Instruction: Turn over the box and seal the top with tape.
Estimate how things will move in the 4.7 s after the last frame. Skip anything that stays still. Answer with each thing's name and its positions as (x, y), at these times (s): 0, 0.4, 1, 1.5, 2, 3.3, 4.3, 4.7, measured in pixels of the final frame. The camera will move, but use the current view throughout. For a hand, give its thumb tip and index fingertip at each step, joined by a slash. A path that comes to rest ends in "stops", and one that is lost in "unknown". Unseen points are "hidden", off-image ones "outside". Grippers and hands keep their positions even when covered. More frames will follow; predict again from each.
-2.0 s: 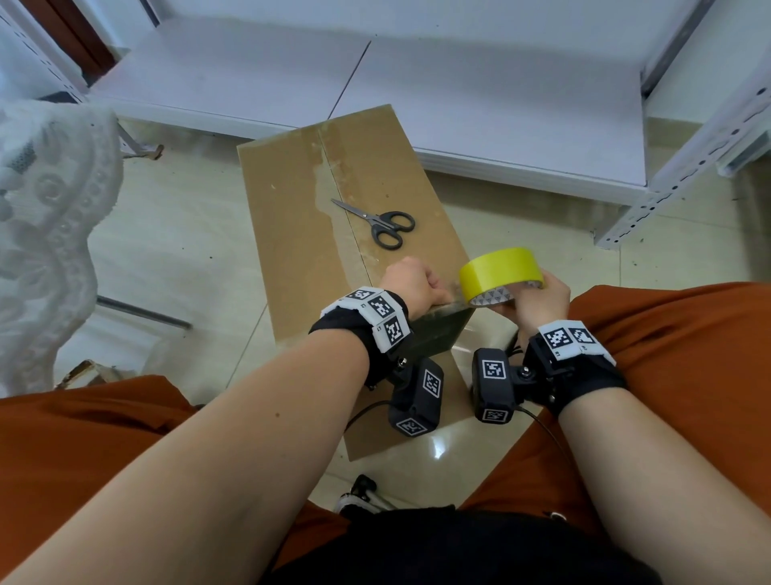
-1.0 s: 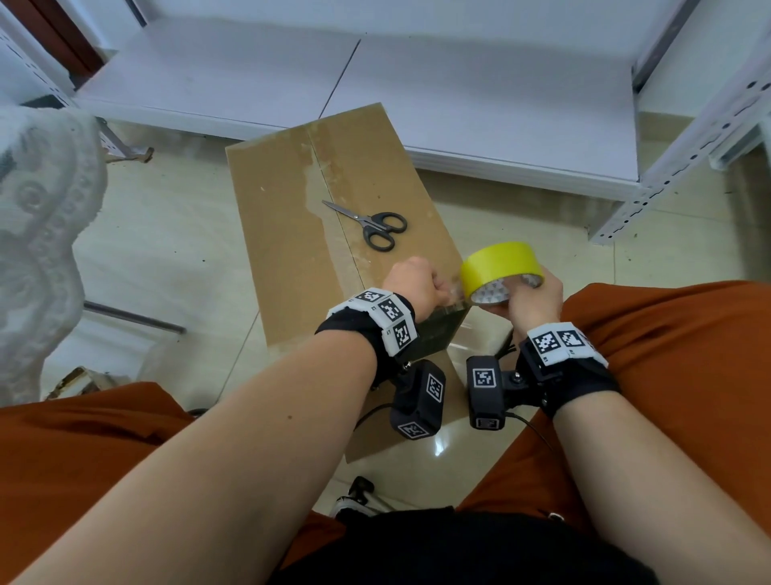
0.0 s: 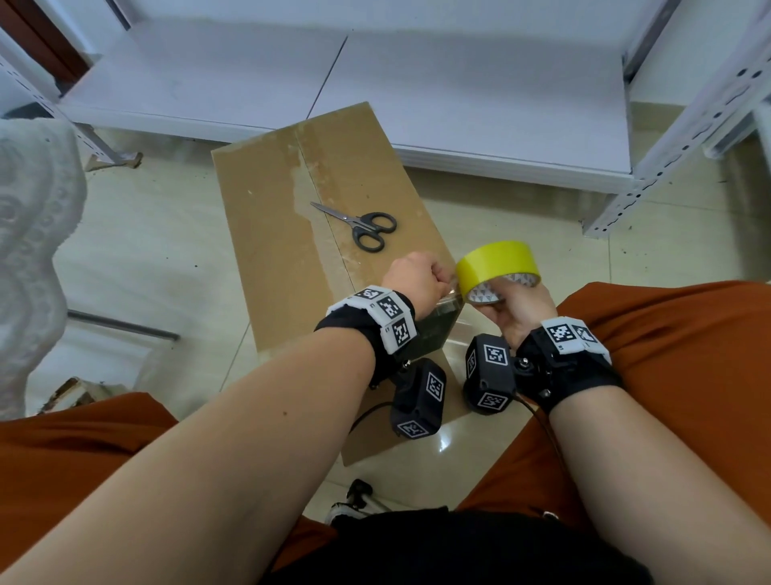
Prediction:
yellow tape roll: (498, 271) (506, 273) (504, 278) (504, 285) (494, 292) hidden (501, 295) (501, 295)
black-handled scissors: (358, 224) (358, 224) (358, 224) (358, 224) (354, 216) (473, 255) (497, 319) (499, 347)
left hand: (448, 286)/(448, 283) (442, 287)/(444, 285) (454, 286)/(467, 260) (454, 285)/(464, 261) (383, 243)/(385, 214) (469, 263)/(482, 251) (442, 314)/(447, 278) (439, 312)/(449, 281)
right hand: (484, 283)/(492, 276) (489, 283)/(499, 283) (487, 291)/(491, 293) (486, 295)/(490, 306) (507, 300)/(501, 300) (472, 270)/(461, 272) (490, 285)/(485, 333) (483, 321)/(484, 384)

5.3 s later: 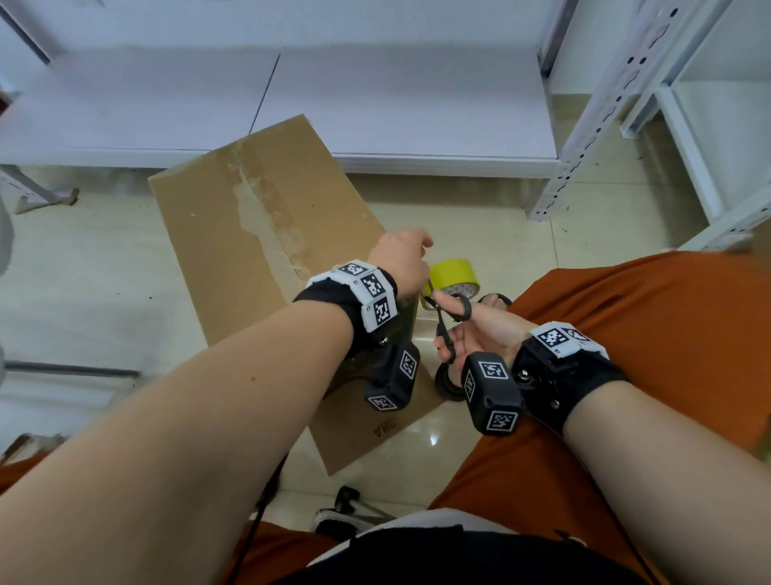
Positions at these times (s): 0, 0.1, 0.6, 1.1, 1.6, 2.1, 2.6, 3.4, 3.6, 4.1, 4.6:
yellow tape roll: (452, 280) (452, 280) (462, 266) (460, 255) (458, 252) (456, 249) (455, 228) (332, 217) (336, 218) (312, 243) (86, 181)
black-handled scissors: (442, 318) (443, 316) (445, 316) (451, 308) (452, 306) (455, 306) (458, 298) (423, 255) (416, 254) (352, 253) (133, 182)
left hand: (419, 262)/(429, 242) (450, 263)/(445, 239) (451, 269)/(439, 252) (451, 263)/(436, 246) (445, 265)/(439, 245) (445, 258)/(434, 243) (436, 239)/(427, 235) (323, 245)/(327, 249) (326, 245)/(329, 247) (296, 255)/(302, 262) (40, 194)/(51, 215)
right hand: (433, 299)/(440, 347) (429, 299)/(434, 347) (421, 301)/(438, 349) (419, 296)/(448, 335) (417, 297)/(453, 330) (435, 317)/(470, 326) (429, 299)/(469, 323) (397, 272)/(416, 275) (397, 273)/(415, 276) (343, 267)/(374, 271) (150, 207)/(152, 189)

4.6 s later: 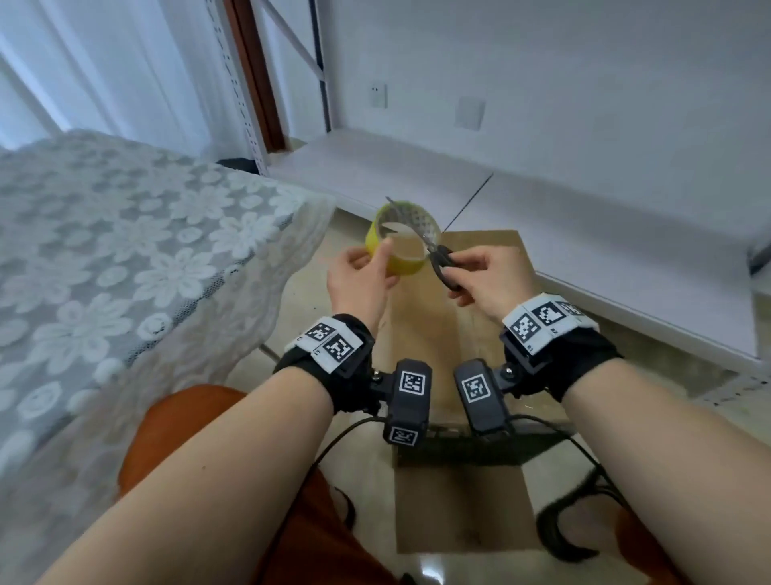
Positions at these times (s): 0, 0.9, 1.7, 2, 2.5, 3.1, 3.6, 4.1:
yellow tape roll: (402, 238) (157, 203) (153, 208) stops
black-handled scissors: (431, 250) (241, 217) stops
left hand: (389, 240)/(373, 250) (150, 211)/(98, 193) (434, 409)/(439, 390) (437, 418)/(433, 406) (427, 430)/(428, 408) (408, 430)/(414, 398) (383, 432)/(409, 393) (386, 426)/(402, 393)
right hand: (442, 272)/(446, 260) (265, 226)/(257, 225) (445, 421)/(450, 414) (437, 420)/(449, 417) (436, 430)/(451, 418) stops

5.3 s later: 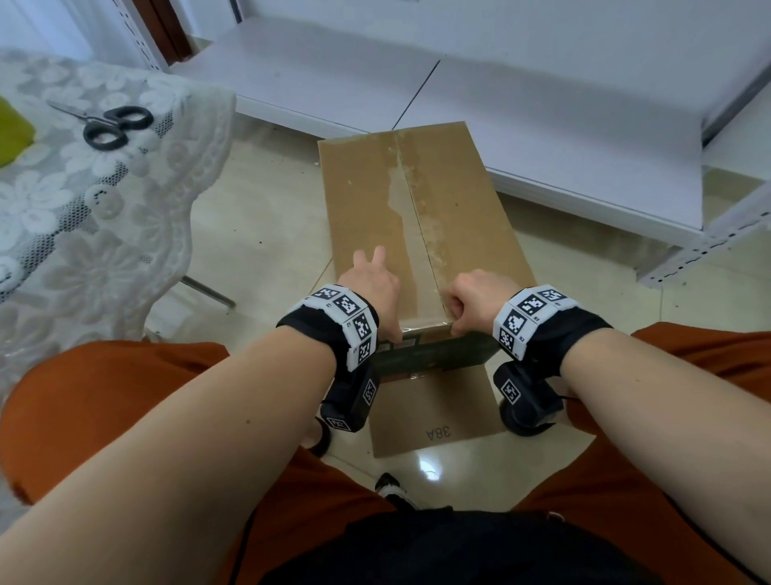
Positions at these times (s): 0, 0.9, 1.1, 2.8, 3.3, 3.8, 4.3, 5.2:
brown cardboard box: (419, 245) (419, 245) (419, 245) (419, 245) (417, 240) (419, 235) (396, 185) (431, 217)
left hand: (409, 339)/(380, 300) (446, 337)/(442, 255) (444, 338)/(440, 257) (459, 318)/(434, 262) (364, 225)/(326, 244) (347, 199)/(329, 234) (354, 163)/(340, 167) (423, 247)/(413, 230)
right hand: (452, 329)/(459, 319) (521, 322)/(541, 305) (525, 322)/(545, 298) unknown

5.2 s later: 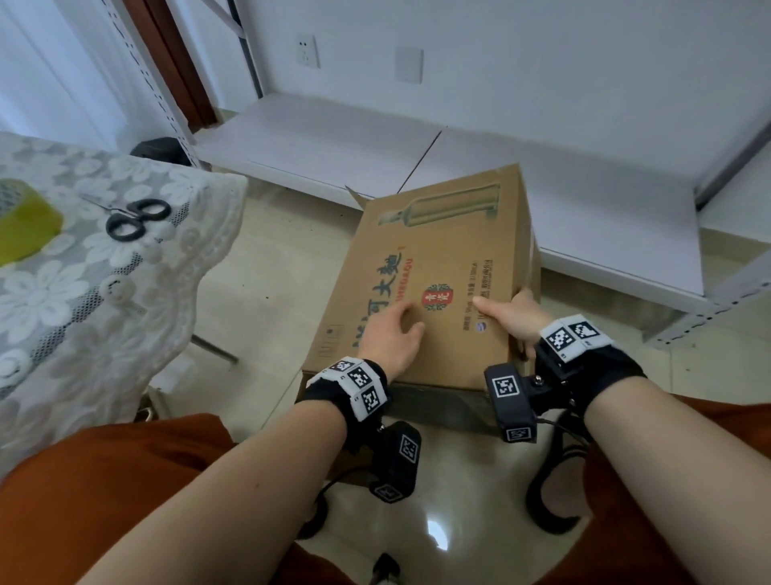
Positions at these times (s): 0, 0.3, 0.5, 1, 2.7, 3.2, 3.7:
brown cardboard box: (430, 289) (448, 308) (457, 313) (447, 308) (411, 311) (424, 283) (431, 273)
left hand: (422, 321)/(413, 302) (364, 328)/(343, 350) (363, 327)/(359, 359) (351, 328)/(348, 343) (345, 375)/(341, 345) (321, 305)/(319, 294) (334, 285)/(322, 273)
right hand: (478, 303)/(514, 300) (502, 320)/(536, 318) (500, 336)/(538, 332) (506, 335)/(545, 328) unknown

